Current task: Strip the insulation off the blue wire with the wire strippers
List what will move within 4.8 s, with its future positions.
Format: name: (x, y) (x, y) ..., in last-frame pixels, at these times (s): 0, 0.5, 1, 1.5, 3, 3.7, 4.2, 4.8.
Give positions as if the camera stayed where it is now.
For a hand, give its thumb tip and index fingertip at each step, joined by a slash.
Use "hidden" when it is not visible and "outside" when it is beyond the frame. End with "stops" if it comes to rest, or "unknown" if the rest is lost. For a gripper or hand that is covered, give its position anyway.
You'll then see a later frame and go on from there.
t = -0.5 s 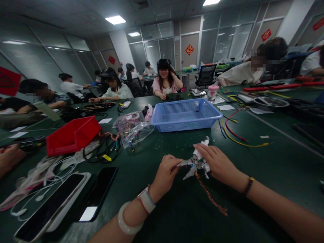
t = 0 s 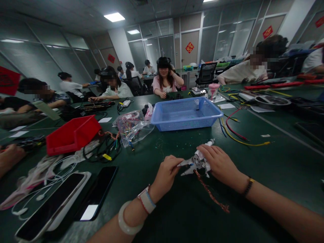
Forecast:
blue wire with exposed copper strands: (195, 171) (192, 161) (191, 161) (190, 161) (190, 161) (190, 162) (188, 161) (188, 166)
left hand: (182, 164)/(187, 165) (186, 165)/(188, 166) (186, 166)/(189, 167) (186, 168)/(190, 165) (185, 166)/(189, 168) (186, 166)/(189, 171) (185, 166)/(189, 171) (190, 170)/(191, 173)
right hand: (206, 158)/(197, 150) (204, 159)/(196, 144) (206, 159)/(198, 145) (208, 156)/(201, 146) (213, 157)/(200, 144) (211, 159)/(198, 146) (211, 155)/(202, 146) (210, 152)/(205, 149)

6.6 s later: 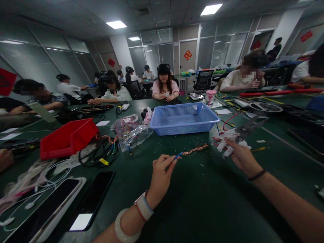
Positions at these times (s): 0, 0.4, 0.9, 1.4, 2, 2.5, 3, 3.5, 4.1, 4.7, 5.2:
wire strippers with white-wrapped handles: (233, 138) (220, 142) (202, 163) (200, 164) (198, 165) (198, 166) (199, 165) (200, 161) (211, 149) (202, 158) (203, 158)
blue wire with exposed copper strands: (183, 154) (192, 166) (196, 173) (195, 177) (195, 175) (193, 173) (194, 172) (190, 166) (193, 166) (188, 164) (188, 164)
left hand: (175, 161)/(179, 158) (179, 165)/(184, 163) (182, 168)/(187, 166) (182, 169)/(188, 168) (181, 167)/(186, 169) (181, 167)/(185, 168) (184, 170)/(188, 172) (185, 169)/(187, 174) (184, 170)/(189, 173) (183, 170)/(188, 169) (183, 170)/(188, 170)
right hand: (225, 138)/(223, 133) (215, 146)/(213, 138) (209, 165)/(196, 151) (212, 165)/(196, 149) (211, 168)/(193, 149) (209, 163)/(197, 153) (210, 159)/(199, 152) (207, 164)/(197, 147) (219, 155)/(209, 137) (212, 161)/(200, 146) (214, 161)/(201, 145)

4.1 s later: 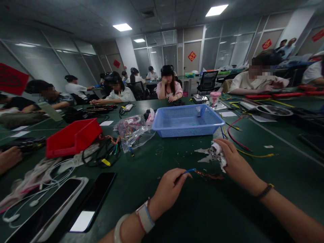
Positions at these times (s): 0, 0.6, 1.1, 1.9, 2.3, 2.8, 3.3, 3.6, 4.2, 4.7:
wire strippers with white-wrapped handles: (215, 153) (205, 162) (207, 162) (210, 161) (206, 169) stops
blue wire with exposed copper strands: (196, 171) (191, 168) (191, 168) (199, 175) (197, 173) (195, 174) (191, 174) (190, 173) (192, 177) (196, 177)
left hand: (186, 174)/(191, 177) (186, 174)/(190, 174) (185, 174)/(190, 175) (187, 177)/(192, 180) (187, 176)/(192, 178) (186, 175)/(191, 178) (185, 175)/(190, 179) (185, 176)/(188, 183) (187, 177)/(192, 181) (187, 178)/(193, 181)
right hand: (223, 159)/(213, 141) (215, 166)/(203, 149) (218, 166)/(204, 149) (215, 166)/(203, 151) (214, 174)/(198, 155) (214, 176)/(197, 154) (212, 166)/(201, 155) (212, 166)/(201, 156) (211, 163)/(202, 158) (211, 164)/(199, 155)

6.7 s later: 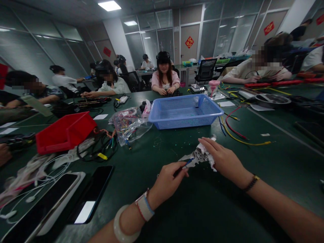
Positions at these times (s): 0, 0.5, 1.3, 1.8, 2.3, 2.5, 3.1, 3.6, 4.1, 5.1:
left hand: (187, 169)/(190, 171) (186, 170)/(190, 169) (186, 169)/(191, 172) (185, 167)/(189, 177) (187, 169)/(192, 175) (187, 170)/(192, 175) (187, 169)/(187, 180) (187, 169)/(187, 180) (185, 168)/(187, 178) (188, 167)/(193, 171)
right hand: (214, 155)/(199, 141) (216, 155)/(200, 138) (213, 156)/(200, 140) (212, 158)/(200, 144) (210, 152)/(205, 146) (211, 152)/(207, 149) (211, 154)/(202, 144) (211, 154)/(203, 143) (214, 150)/(207, 143) (215, 148)/(211, 143)

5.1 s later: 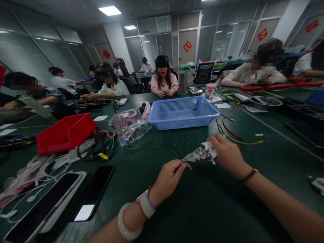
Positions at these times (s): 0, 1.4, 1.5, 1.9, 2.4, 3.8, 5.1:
wire strippers with white-wrapped handles: (205, 153) (200, 152) (199, 153) (198, 152) (198, 152) (196, 154) (199, 153)
blue wire with exposed copper strands: (187, 159) (184, 150) (184, 150) (184, 151) (184, 151) (186, 155) (188, 163)
left hand: (186, 165)/(191, 169) (188, 164)/(191, 161) (189, 164)/(192, 162) (190, 165)/(192, 162) (191, 166)/(193, 162) (191, 167)/(193, 164) (191, 167)/(195, 168)
right hand: (212, 147)/(208, 143) (208, 157)/(198, 143) (207, 157)/(198, 142) (208, 159)/(198, 140) (207, 160)/(198, 140) (206, 154)/(199, 147) (208, 149)/(200, 144)

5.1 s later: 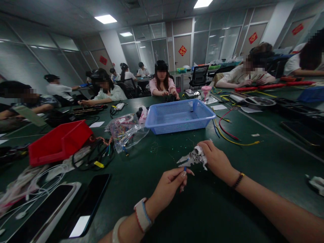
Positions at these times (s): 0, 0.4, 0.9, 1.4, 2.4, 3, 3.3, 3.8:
blue wire with exposed copper strands: (185, 168) (187, 163) (186, 163) (186, 161) (186, 163) (185, 166) (185, 166) (188, 164)
right hand: (205, 152)/(198, 147) (206, 154)/(197, 145) (207, 155)/(198, 144) (206, 154)/(199, 142) (207, 150)/(201, 143) (208, 149)/(204, 146) (211, 148)/(206, 146) (214, 154)/(202, 146)

